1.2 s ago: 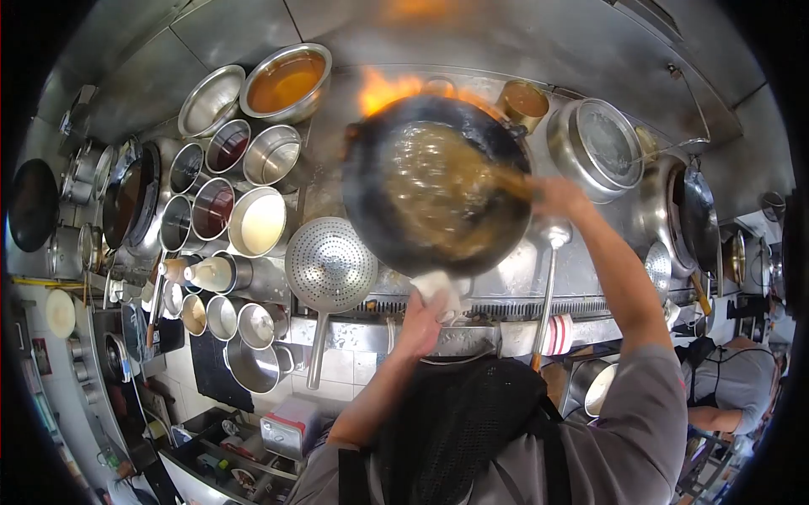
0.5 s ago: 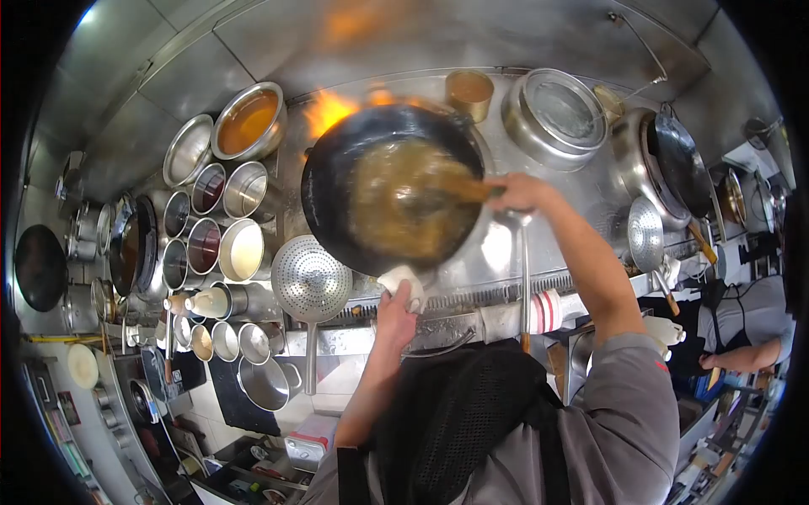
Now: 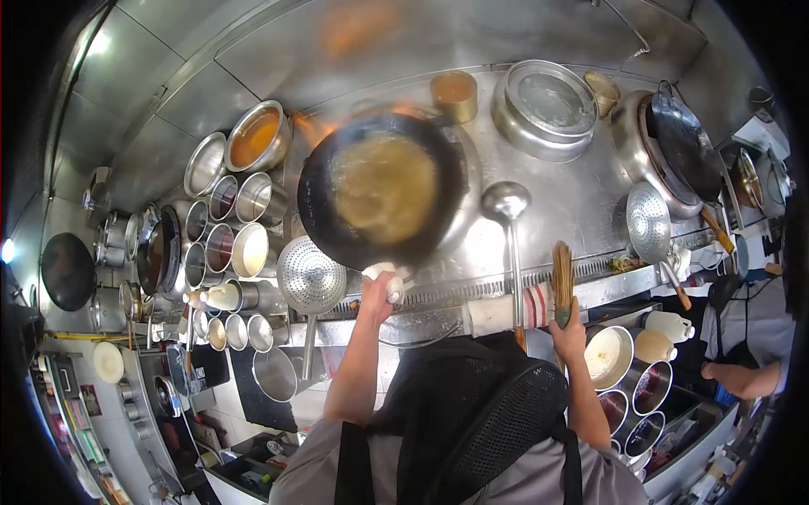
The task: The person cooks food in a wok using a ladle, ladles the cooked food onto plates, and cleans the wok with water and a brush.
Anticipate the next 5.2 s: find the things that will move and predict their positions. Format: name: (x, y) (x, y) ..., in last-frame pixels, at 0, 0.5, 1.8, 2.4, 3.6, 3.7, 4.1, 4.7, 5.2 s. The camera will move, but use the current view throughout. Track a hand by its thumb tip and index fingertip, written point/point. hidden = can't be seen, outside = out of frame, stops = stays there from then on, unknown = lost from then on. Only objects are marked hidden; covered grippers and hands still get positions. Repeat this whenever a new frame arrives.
bamboo wok brush with green grip: (562, 283) (466, 229) (496, 168) (481, 281) stops
steel ladle with wooden handle end: (513, 256) (513, 256) (513, 256) (515, 255) (557, 158) (557, 161) (541, 166) (538, 239) (523, 251)
small white cloth: (387, 279) (410, 292) (378, 273) (331, 309) hidden hidden hidden (333, 331) hidden
left hand: (391, 273)/(389, 264) (407, 287)/(396, 272) (384, 273)/(377, 260) (334, 297)/(336, 291) (555, 176)/(546, 166) (563, 164)/(541, 144) (566, 137)/(556, 137) (445, 292)/(433, 292) (362, 303)/(364, 311)
right hand: (552, 320)/(577, 294) (479, 270)/(492, 236) (495, 213)/(513, 181) (507, 277)/(521, 256) (566, 145)/(561, 154) (565, 158)/(563, 163) (559, 178)/(566, 163) (535, 255)/(541, 243) (500, 300)/(501, 279)

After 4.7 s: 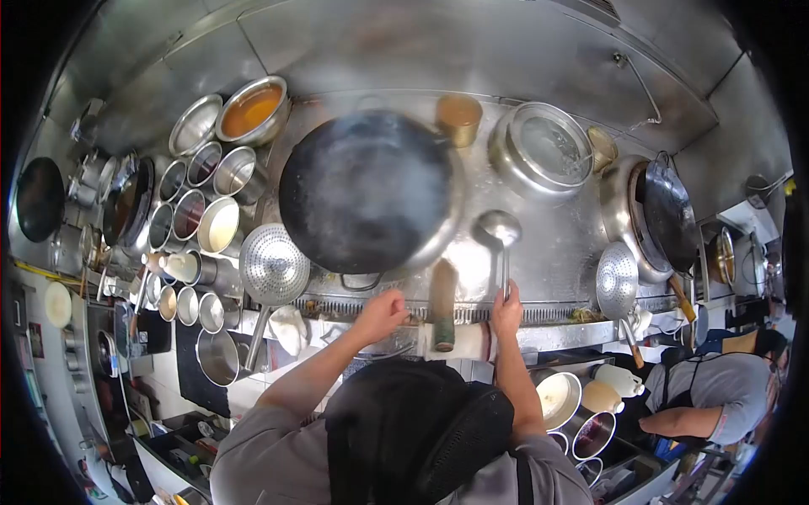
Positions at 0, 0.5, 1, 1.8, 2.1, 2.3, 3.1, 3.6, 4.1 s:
steel ladle with wooden handle end: (506, 275) (490, 285) (498, 298) stops
left hand: (408, 311)/(396, 309) (321, 305)/(322, 313) (364, 310)/(357, 305) (393, 362)/(391, 351) (406, 395)/(405, 386) (407, 417)/(407, 406) outside (424, 472)/(434, 460) (415, 429)/(423, 410)
right hand: (502, 291)/(510, 281) (462, 329)/(467, 309) (422, 445)/(434, 422) (406, 451)/(418, 427) (408, 475)/(420, 454) outside/(427, 491) outside outside outside

